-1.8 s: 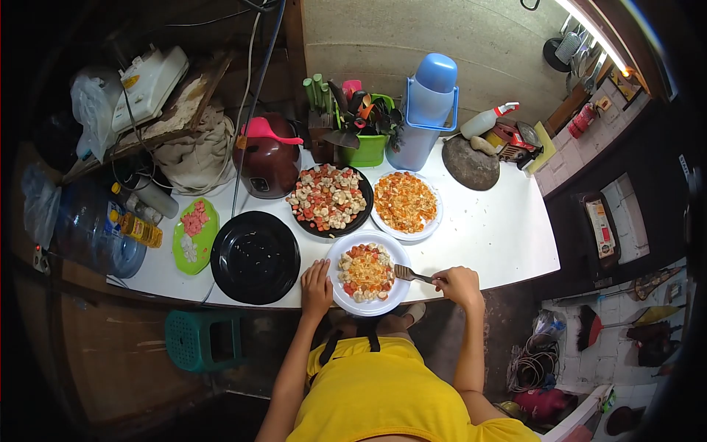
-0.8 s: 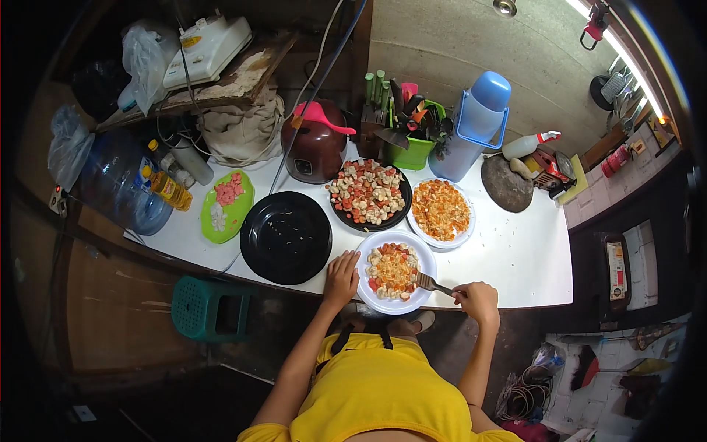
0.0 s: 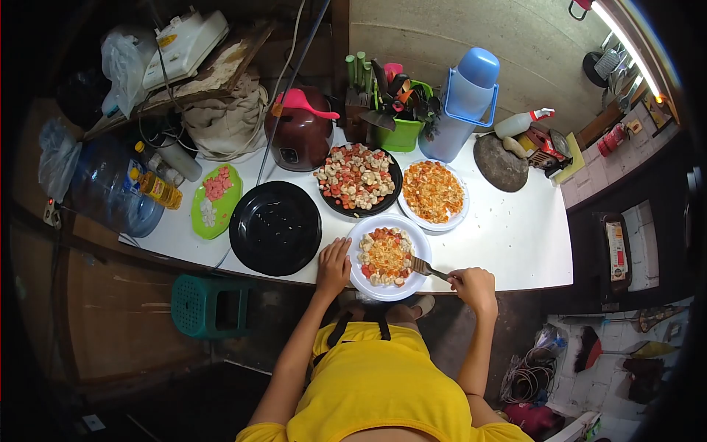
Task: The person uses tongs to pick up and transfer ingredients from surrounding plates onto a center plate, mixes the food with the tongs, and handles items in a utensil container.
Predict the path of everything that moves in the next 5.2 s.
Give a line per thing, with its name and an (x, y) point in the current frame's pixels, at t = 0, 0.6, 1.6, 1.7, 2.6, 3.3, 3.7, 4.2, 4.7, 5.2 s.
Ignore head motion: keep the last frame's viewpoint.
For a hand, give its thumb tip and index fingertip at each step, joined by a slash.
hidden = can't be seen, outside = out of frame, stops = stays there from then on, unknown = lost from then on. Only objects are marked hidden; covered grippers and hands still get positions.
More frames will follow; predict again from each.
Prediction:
metal tongs: (434, 272) (440, 245) (375, 219) (374, 217) (387, 205) (392, 208) (393, 208) (396, 207) (395, 206) (392, 211)
right hand: (451, 280)/(451, 279) (454, 260)/(459, 254) (395, 232)/(392, 225) (395, 231)/(392, 226) (407, 212)/(403, 203) (416, 221)/(413, 215) (416, 221)/(413, 215) (417, 220)/(415, 215) (411, 218)/(414, 218) (408, 221)/(408, 221)

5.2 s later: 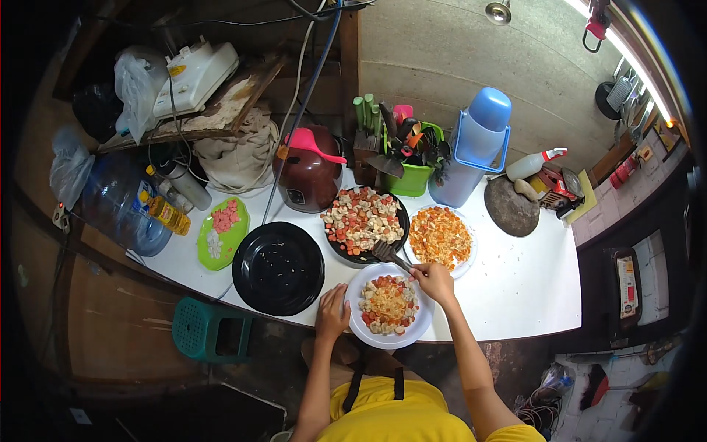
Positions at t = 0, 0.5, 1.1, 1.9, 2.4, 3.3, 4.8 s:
metal tongs: (397, 260) (403, 257) (389, 222) (367, 222) (373, 221) (414, 264) (444, 316)
right hand: (412, 270)/(412, 270) (417, 269)/(414, 270) (403, 235)/(407, 228) (382, 225)/(382, 226) (391, 225)/(393, 229) (443, 276)/(437, 270) (458, 328)/(461, 327)

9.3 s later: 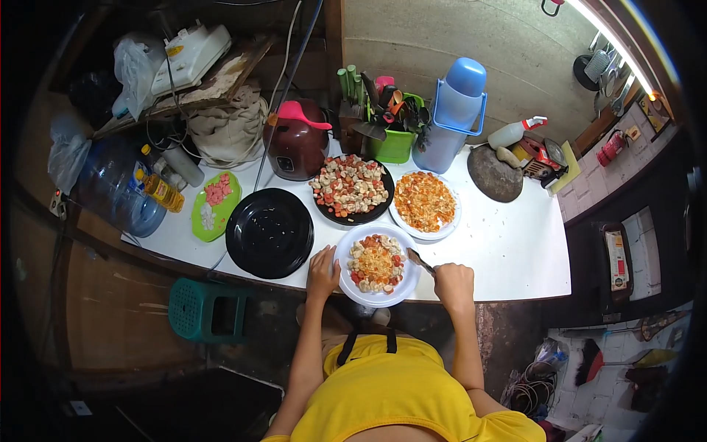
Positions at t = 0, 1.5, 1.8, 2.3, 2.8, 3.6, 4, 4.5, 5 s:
metal tongs: (425, 265) (358, 184) (355, 181) (350, 181) (350, 179) (357, 172) (374, 176) (387, 176) (377, 179)
right hand: (441, 276)/(441, 280) (371, 182)/(374, 186) (368, 177)/(370, 180) (361, 177)/(364, 179) (365, 174)/(369, 175) (379, 170)/(383, 172) (398, 178)/(394, 177) (410, 182)/(402, 180) (394, 184)/(392, 180)

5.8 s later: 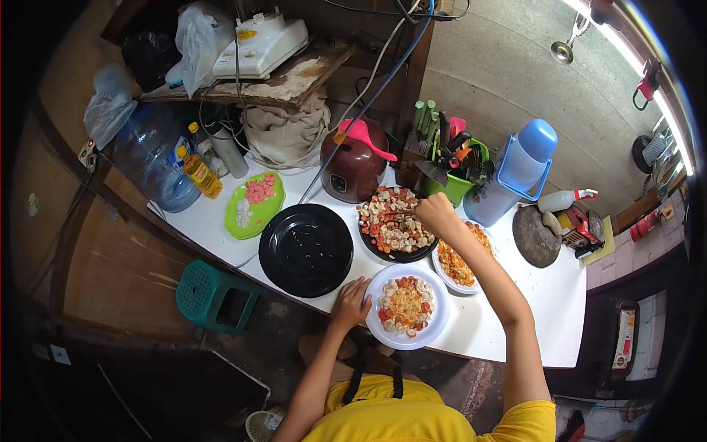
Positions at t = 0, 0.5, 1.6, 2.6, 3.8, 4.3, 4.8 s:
metal tongs: (404, 214) (431, 231) (456, 324) (453, 326) (408, 188) (396, 191) (410, 204)
right hand: (426, 217)/(428, 218) (457, 239)/(450, 232) (470, 339)/(468, 340) (467, 335)/(465, 337) (418, 189)/(419, 190) (407, 195)/(411, 197) (427, 212)/(429, 211)

